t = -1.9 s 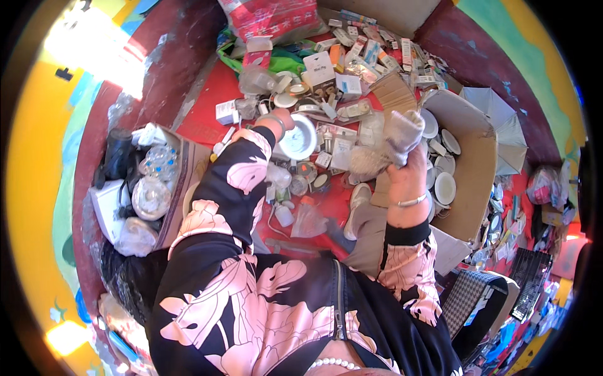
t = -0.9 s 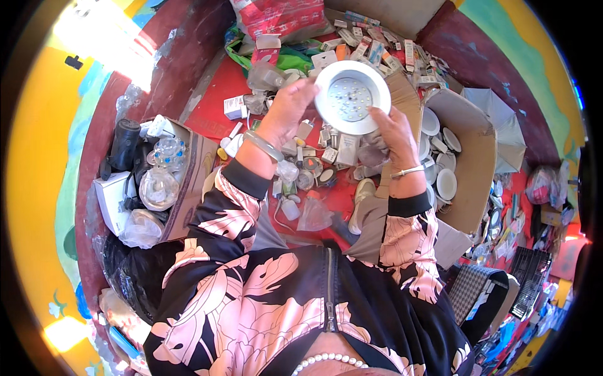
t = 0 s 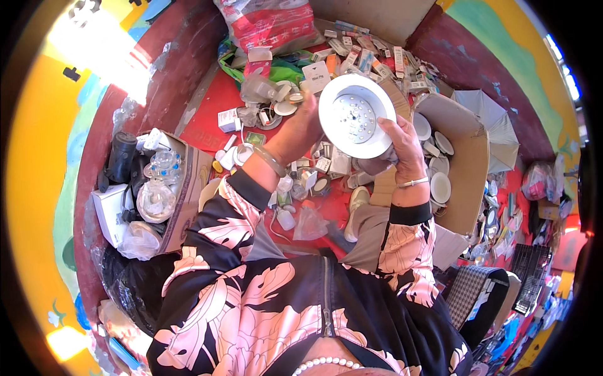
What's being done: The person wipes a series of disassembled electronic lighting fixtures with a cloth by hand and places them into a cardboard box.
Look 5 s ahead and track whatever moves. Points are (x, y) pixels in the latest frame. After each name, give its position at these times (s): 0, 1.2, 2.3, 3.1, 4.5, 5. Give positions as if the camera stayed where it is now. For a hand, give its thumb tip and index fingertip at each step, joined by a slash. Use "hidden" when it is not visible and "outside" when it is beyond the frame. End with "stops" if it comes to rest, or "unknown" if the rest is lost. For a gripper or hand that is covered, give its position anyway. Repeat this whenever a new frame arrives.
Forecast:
white round LED downlight: (357, 116) (335, 129) (332, 131) (299, 97) (331, 114) (305, 101)
gray cleaning cloth: (377, 164) (359, 90) (376, 105) (375, 148) (359, 149) (392, 112)
left hand: (322, 95)/(342, 96) (312, 103)/(335, 105) (316, 111)/(333, 110) (278, 92)/(293, 78) (307, 102)/(314, 80) (277, 91)/(300, 82)
right hand: (383, 120)/(374, 117) (360, 103)/(369, 91) (384, 112)/(376, 104) (385, 142)/(378, 125) (368, 113)/(354, 108) (412, 112)/(406, 99)

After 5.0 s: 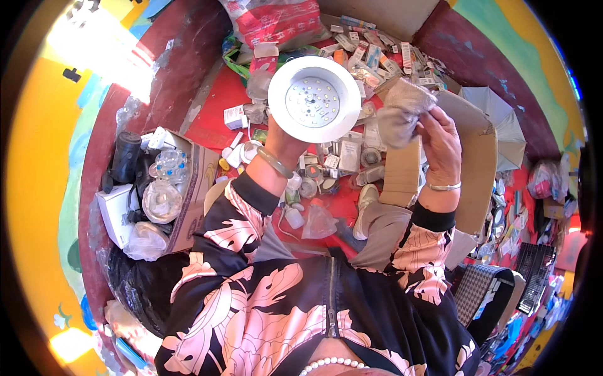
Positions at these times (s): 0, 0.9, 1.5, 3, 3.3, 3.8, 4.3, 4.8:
white round LED downlight: (314, 100) (344, 136) (339, 120) (342, 121) (343, 116) (310, 97) (329, 110) (330, 109)
gray cleaning cloth: (403, 111) (348, 117) (357, 140) (341, 171) (351, 168) (416, 111) (349, 94) (342, 109)
left hand: (284, 90)/(308, 80) (334, 108)/(352, 112) (318, 100)/(332, 98) (324, 105)/(335, 102) (332, 108)/(328, 83) (283, 89)/(303, 77) (339, 117)/(328, 88) (322, 105)/(326, 90)
right hand: (424, 111)/(418, 98) (361, 118)/(356, 105) (368, 122)/(371, 115) (354, 145)/(350, 145) (357, 128)/(344, 123) (448, 101)/(442, 89) (333, 128)/(327, 102) (351, 139)/(335, 129)

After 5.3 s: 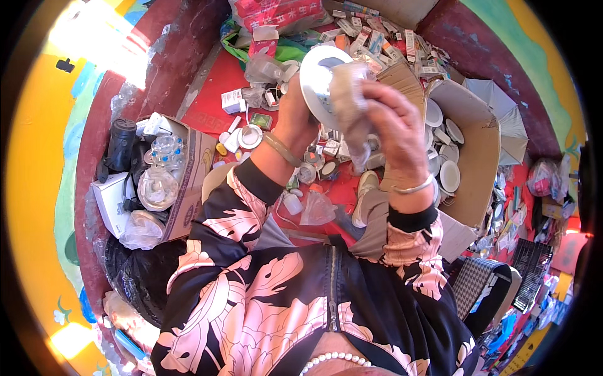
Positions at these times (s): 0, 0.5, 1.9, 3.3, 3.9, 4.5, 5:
white round LED downlight: (327, 87) (313, 78) (345, 131) (341, 118) (298, 78) (325, 90) (330, 87)
gray cleaning cloth: (351, 108) (319, 99) (368, 94) (388, 89) (366, 120) (365, 152) (391, 114)
left hand: (307, 72)/(322, 68) (283, 74)/(303, 68) (340, 113)/(349, 99) (314, 80)/(340, 79) (262, 56)/(292, 44) (290, 69)/(315, 61) (328, 85)/(316, 62)
right hand: (368, 106)/(356, 89) (325, 139)/(305, 121) (376, 105)/(372, 86) (376, 97)/(384, 89) (368, 98)/(358, 93) (365, 113)/(352, 105) (410, 97)/(411, 71)

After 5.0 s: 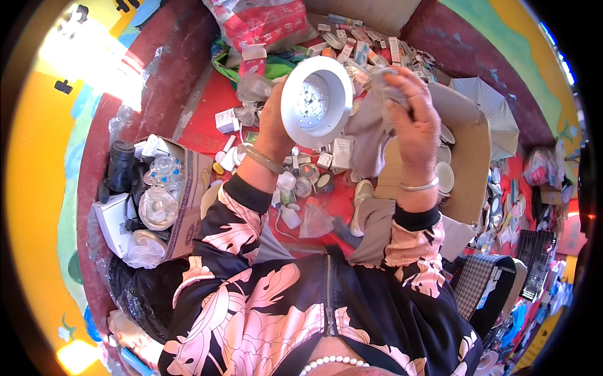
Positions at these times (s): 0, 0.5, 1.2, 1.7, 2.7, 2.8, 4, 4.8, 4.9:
white round LED downlight: (316, 102) (320, 106) (297, 94) (296, 90) (340, 134) (340, 134) (357, 94) (337, 118) (338, 126)
gray cleaning cloth: (374, 122) (336, 141) (387, 106) (375, 115) (367, 127) (368, 131) (408, 104) (386, 109) (381, 113)
left hand: (314, 100)/(301, 78) (303, 91)/(306, 72) (287, 89)/(278, 61) (297, 91)/(278, 66) (346, 168)/(365, 146) (346, 170)/(366, 149) (311, 93)/(334, 87) (298, 92)/(311, 99) (307, 101)/(317, 106)
right hand: (391, 104)/(389, 79) (344, 128)/(330, 112) (410, 98)/(405, 88) (407, 96)/(387, 85) (368, 123)/(357, 117) (367, 124)/(356, 118) (399, 105)/(390, 96) (378, 118)/(367, 106) (377, 120)/(367, 109)

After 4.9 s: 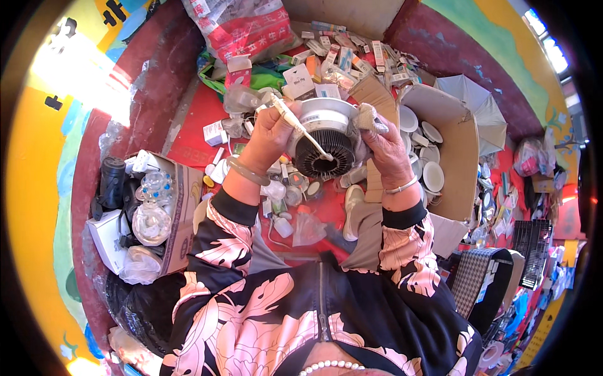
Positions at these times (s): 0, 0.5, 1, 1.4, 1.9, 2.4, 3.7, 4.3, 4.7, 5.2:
white round LED downlight: (324, 135) (325, 136) (308, 116) (329, 155) (330, 158) (332, 155) (327, 152) (320, 124) (302, 108) (299, 102)
gray cleaning cloth: (366, 120) (367, 117) (343, 145) (343, 126) (358, 146) (345, 137) (359, 138) (366, 114) (349, 126) (395, 95)
left hand: (292, 112)/(303, 116) (290, 109)/(300, 120) (268, 95)/(285, 95) (317, 129)/(323, 132) (325, 136)/(325, 143) (330, 137)/(328, 106) (319, 123)/(322, 130) (276, 98)/(291, 103) (253, 92)/(271, 85) (254, 93)/(273, 88)
right hand: (362, 127)/(352, 116) (363, 122)/(352, 111) (356, 125)/(348, 118) (356, 134)/(344, 123) (362, 150)/(344, 140) (357, 140)/(343, 129) (356, 144)/(347, 129) (361, 119)/(351, 109) (355, 120)/(349, 104) (418, 102)/(402, 91)

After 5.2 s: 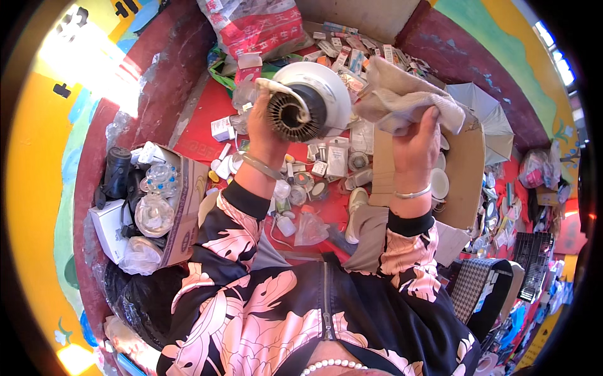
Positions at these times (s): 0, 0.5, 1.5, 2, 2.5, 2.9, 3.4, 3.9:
white round LED downlight: (307, 102) (314, 120) (321, 113) (332, 136) (327, 133) (322, 124) (325, 142) (313, 111)
gray cleaning cloth: (403, 99) (353, 133) (362, 126) (358, 136) (357, 132) (355, 132) (345, 144) (349, 143)
left hand: (262, 90)/(281, 86) (280, 92)/(301, 95) (274, 90)/(294, 92) (301, 104)/(313, 111) (295, 103)/(308, 111) (279, 99)/(291, 103) (303, 111)/(309, 120) (264, 91)/(284, 90)
right hand: (426, 107)/(411, 95) (335, 140)/(330, 116) (360, 127)/(365, 111) (375, 137)/(359, 120) (371, 136)/(361, 114) (366, 134)/(358, 119) (361, 145)/(347, 121) (359, 141)/(348, 122)

